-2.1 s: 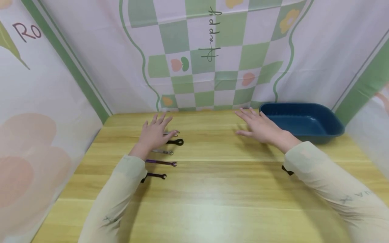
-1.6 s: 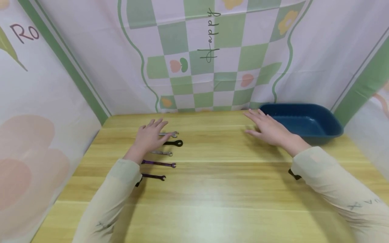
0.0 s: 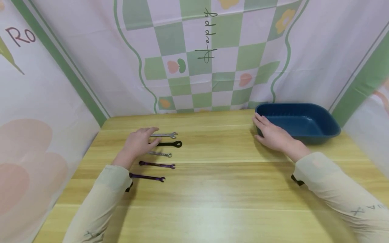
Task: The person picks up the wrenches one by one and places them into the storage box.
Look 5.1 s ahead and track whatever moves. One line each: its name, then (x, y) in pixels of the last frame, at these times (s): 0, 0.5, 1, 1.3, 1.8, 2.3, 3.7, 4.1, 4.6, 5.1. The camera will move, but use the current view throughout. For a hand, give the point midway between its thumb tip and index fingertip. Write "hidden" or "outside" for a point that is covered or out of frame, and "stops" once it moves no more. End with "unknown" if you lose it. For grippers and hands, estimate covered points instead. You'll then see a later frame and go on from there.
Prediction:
dark blue plastic storage box: (297, 122) (297, 123) (295, 123) (292, 125) (288, 124) (284, 124) (274, 124) (271, 125) (266, 126) (261, 126)
left hand: (168, 134) (166, 137) (167, 141) (168, 143) (170, 147) (168, 151) stops
right hand: (262, 127) (264, 125) (263, 127) (259, 127) (256, 128) (253, 129) (243, 131) (241, 131) (236, 132) (231, 132)

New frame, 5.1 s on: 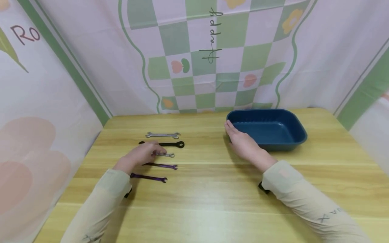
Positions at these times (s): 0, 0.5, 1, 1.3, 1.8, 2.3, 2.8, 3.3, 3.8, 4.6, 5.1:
dark blue plastic storage box: (266, 128) (261, 129) (254, 129) (251, 129) (249, 131) (249, 131) (244, 132) (244, 132) (244, 132) (242, 132) (240, 132)
right hand: (235, 133) (230, 134) (225, 134) (223, 134) (220, 134) (220, 134) (216, 135) stops

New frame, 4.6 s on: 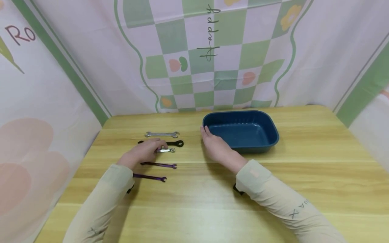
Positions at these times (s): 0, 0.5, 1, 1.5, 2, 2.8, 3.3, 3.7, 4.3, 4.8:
thin silver combination wrench: (161, 151) (162, 150) (162, 149) (164, 144) (164, 142) (168, 137) (170, 135) (173, 134) (180, 133) (187, 132)
left hand: (169, 151) (170, 150) (171, 150) (171, 146) (172, 144) (175, 139) (177, 137) (181, 136) (188, 135) (194, 134)
right hand: (213, 135) (212, 135) (209, 136) (207, 136) (204, 138) (207, 138) (224, 136) (242, 132) (263, 131) (270, 132)

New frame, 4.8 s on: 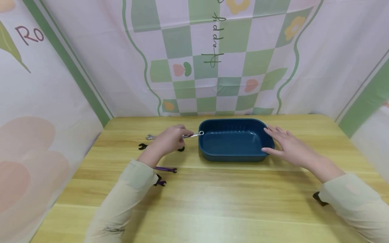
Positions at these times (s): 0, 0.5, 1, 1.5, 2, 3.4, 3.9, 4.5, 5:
thin silver combination wrench: (188, 136) (199, 133) (210, 134) (217, 135) (227, 136) (235, 146) (235, 148) stops
left hand: (196, 138) (206, 135) (217, 135) (225, 137) (234, 139) (243, 147) (243, 149) stops

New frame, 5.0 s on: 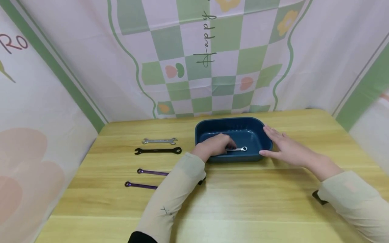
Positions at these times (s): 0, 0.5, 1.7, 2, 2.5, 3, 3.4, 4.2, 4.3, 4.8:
left hand: (240, 150) (240, 150) (239, 149) (238, 146) (236, 142) (229, 144) (222, 143) (202, 140) (199, 141) (188, 146)

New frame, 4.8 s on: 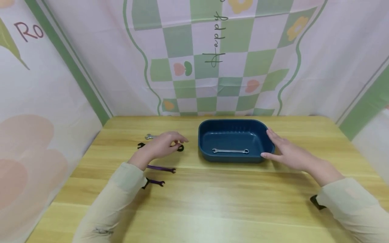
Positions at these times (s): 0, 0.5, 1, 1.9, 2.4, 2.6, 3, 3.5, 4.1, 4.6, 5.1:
left hand: (192, 144) (181, 145) (176, 144) (170, 145) (169, 144) (171, 145) (171, 146) (169, 148) stops

